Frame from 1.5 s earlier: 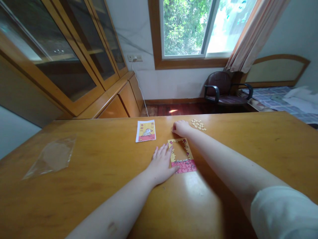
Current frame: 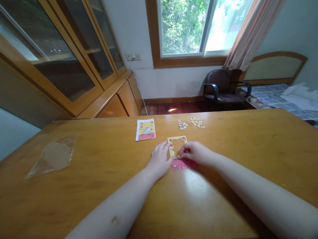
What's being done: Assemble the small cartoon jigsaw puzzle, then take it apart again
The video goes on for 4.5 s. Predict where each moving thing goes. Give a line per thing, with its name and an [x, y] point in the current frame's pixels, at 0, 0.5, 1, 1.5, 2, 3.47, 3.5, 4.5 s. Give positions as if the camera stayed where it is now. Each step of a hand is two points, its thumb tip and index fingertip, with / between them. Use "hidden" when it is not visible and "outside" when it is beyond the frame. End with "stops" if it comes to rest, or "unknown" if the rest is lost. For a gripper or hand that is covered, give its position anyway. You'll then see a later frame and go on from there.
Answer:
left hand: [172, 156]/[170, 144] [171, 156]/[173, 156] [176, 165]/[172, 171] [175, 163]/[171, 169] [175, 161]/[171, 168] [172, 160]/[173, 163] [173, 160]/[173, 163] [176, 162]/[174, 148]
right hand: [182, 155]/[181, 156] [182, 165]/[183, 165] [183, 164]/[186, 168] [183, 162]/[183, 165] [182, 162]/[182, 164] [182, 160]/[180, 160] [182, 160]/[180, 160] [182, 157]/[179, 156]

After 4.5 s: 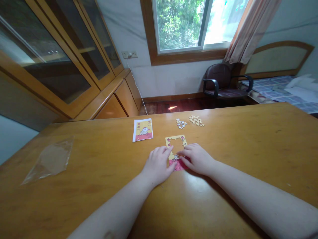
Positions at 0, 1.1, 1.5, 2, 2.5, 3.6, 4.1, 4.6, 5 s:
white jigsaw piece: hidden hidden hidden hidden [182, 120] [191, 136] [190, 144] [193, 145] [192, 147]
left hand: [175, 163]/[173, 148] [178, 169]/[170, 144] stops
right hand: [181, 157]/[179, 156] [180, 121]/[179, 120] [178, 123]/[176, 120] [185, 118]/[182, 120] [183, 121]/[181, 119] [192, 137]/[192, 135] [191, 143]/[193, 142] [194, 146]/[194, 145] [194, 148]/[193, 146]

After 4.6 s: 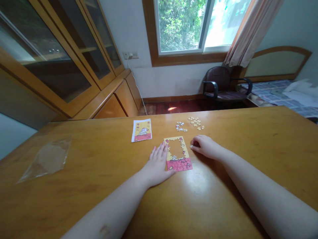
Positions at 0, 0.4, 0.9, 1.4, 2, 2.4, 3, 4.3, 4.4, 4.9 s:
white jigsaw piece: [191, 147] [190, 148] [191, 152] [192, 154] [177, 160] [180, 159] [178, 159] stops
right hand: [192, 147]/[192, 147] [192, 149]/[191, 148] [193, 153]/[191, 151] [194, 156]/[193, 154] [179, 161]/[178, 162] [183, 166]/[184, 167] [183, 165]/[181, 166] [182, 164]/[178, 162] stops

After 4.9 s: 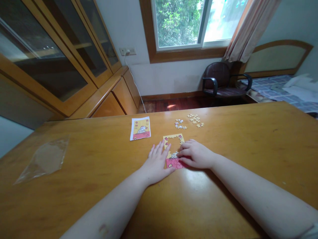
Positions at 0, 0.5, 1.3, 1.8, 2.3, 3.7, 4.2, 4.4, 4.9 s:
white jigsaw piece: hidden hidden hidden hidden hidden [179, 119] [179, 119] [180, 118] [181, 149]
right hand: [181, 160]/[178, 158] [185, 142]/[183, 139] [183, 130]/[184, 124] [183, 122]/[181, 122] [185, 120]/[182, 121] [179, 120]/[177, 120] [179, 121]/[180, 120] [179, 120]/[178, 118] [183, 150]/[182, 151]

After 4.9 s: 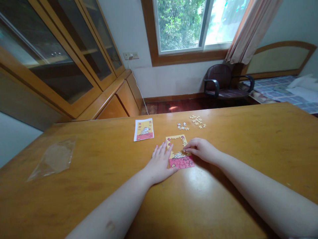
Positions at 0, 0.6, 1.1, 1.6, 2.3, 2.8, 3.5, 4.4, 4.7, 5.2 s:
white and yellow jigsaw piece: hidden hidden hidden hidden hidden [188, 130] [189, 135] [197, 148] [187, 149] [183, 152]
left hand: [177, 168]/[172, 145] [177, 168]/[179, 156] [176, 168]/[179, 156] [177, 167]/[179, 155] [180, 170]/[182, 154] [179, 169]/[180, 151] stops
right hand: [186, 151]/[184, 151] [185, 153]/[182, 155] [183, 153]/[182, 155] [190, 151]/[186, 154] [190, 154]/[187, 157] [190, 136]/[186, 132] [191, 138]/[190, 138] [198, 150]/[198, 149] [192, 149]/[188, 149] [185, 151]/[184, 152]

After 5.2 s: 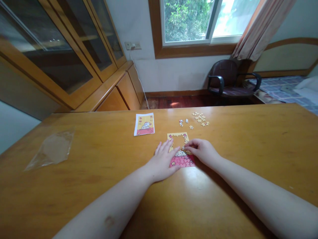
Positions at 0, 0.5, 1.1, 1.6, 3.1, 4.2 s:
right hand: [186, 148]/[185, 149] [186, 150]/[183, 149] [188, 149]/[186, 150] [189, 153]/[188, 155] [191, 122]/[190, 121] [188, 125]/[186, 124]

